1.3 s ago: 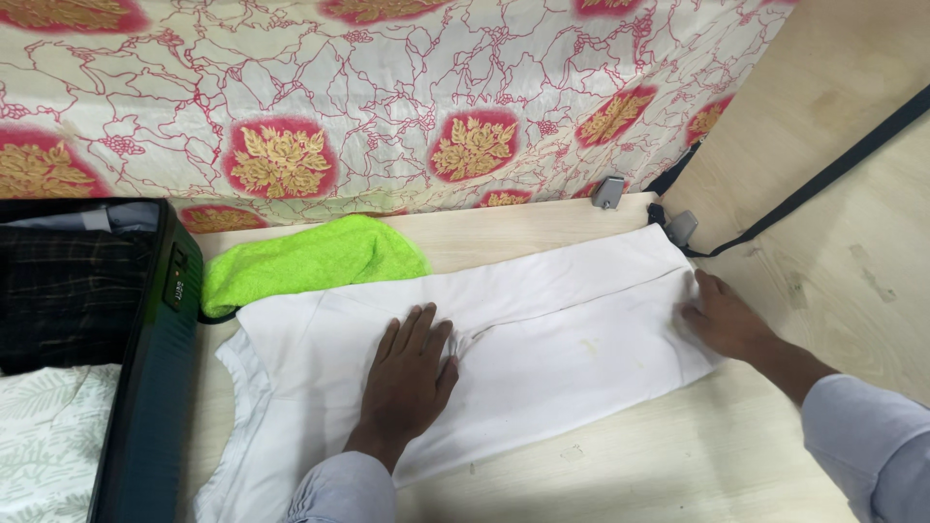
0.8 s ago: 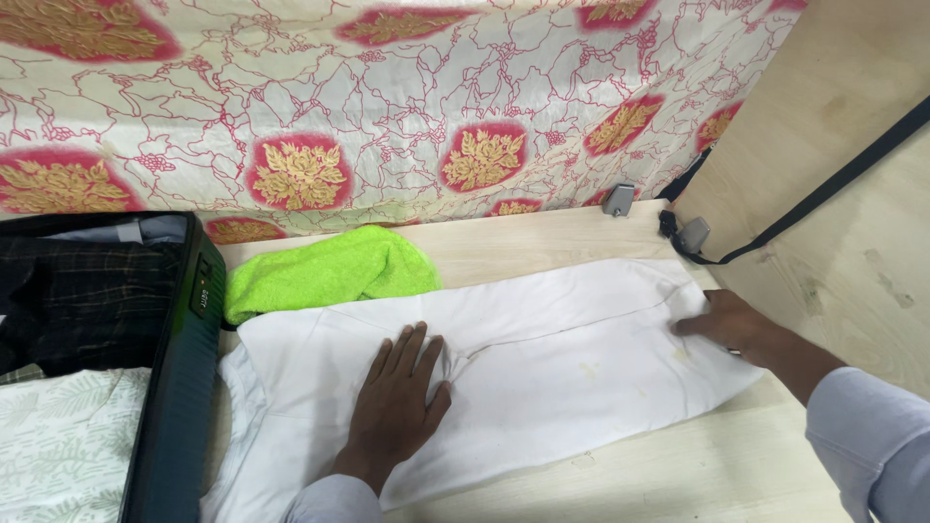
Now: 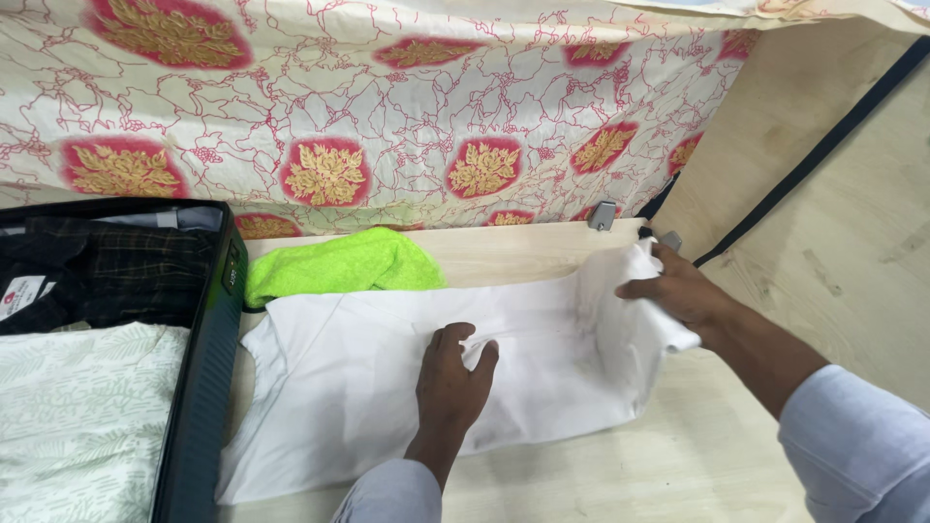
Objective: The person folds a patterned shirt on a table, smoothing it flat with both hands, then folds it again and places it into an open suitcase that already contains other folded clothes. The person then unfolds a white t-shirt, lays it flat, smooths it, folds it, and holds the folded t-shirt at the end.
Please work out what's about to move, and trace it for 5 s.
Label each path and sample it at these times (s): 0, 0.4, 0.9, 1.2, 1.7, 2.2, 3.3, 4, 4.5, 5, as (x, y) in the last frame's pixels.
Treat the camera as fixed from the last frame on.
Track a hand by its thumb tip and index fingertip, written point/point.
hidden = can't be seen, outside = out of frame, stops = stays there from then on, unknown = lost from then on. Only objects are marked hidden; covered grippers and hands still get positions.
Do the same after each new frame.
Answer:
white t-shirt: (465, 370) (423, 381) (423, 391) (447, 395) (448, 397) (451, 399) (404, 400) (378, 407) (384, 405) (444, 420)
left hand: (493, 348)/(470, 330) (482, 360)/(452, 351) (482, 405)/(469, 347) (500, 437)/(490, 388) (504, 398)/(483, 379) (472, 325)/(494, 336) (360, 389)/(344, 354) (320, 432)/(309, 386) (402, 452)/(409, 398) (454, 438)/(453, 376)
right hand: (617, 291)/(629, 253) (541, 360)/(530, 339) (589, 398)/(595, 373) (606, 396)/(609, 388) (590, 368)/(592, 369) (551, 339)/(533, 309) (544, 406)/(534, 418) (551, 418)/(542, 420) (465, 404)/(471, 393) (491, 390)/(472, 388)

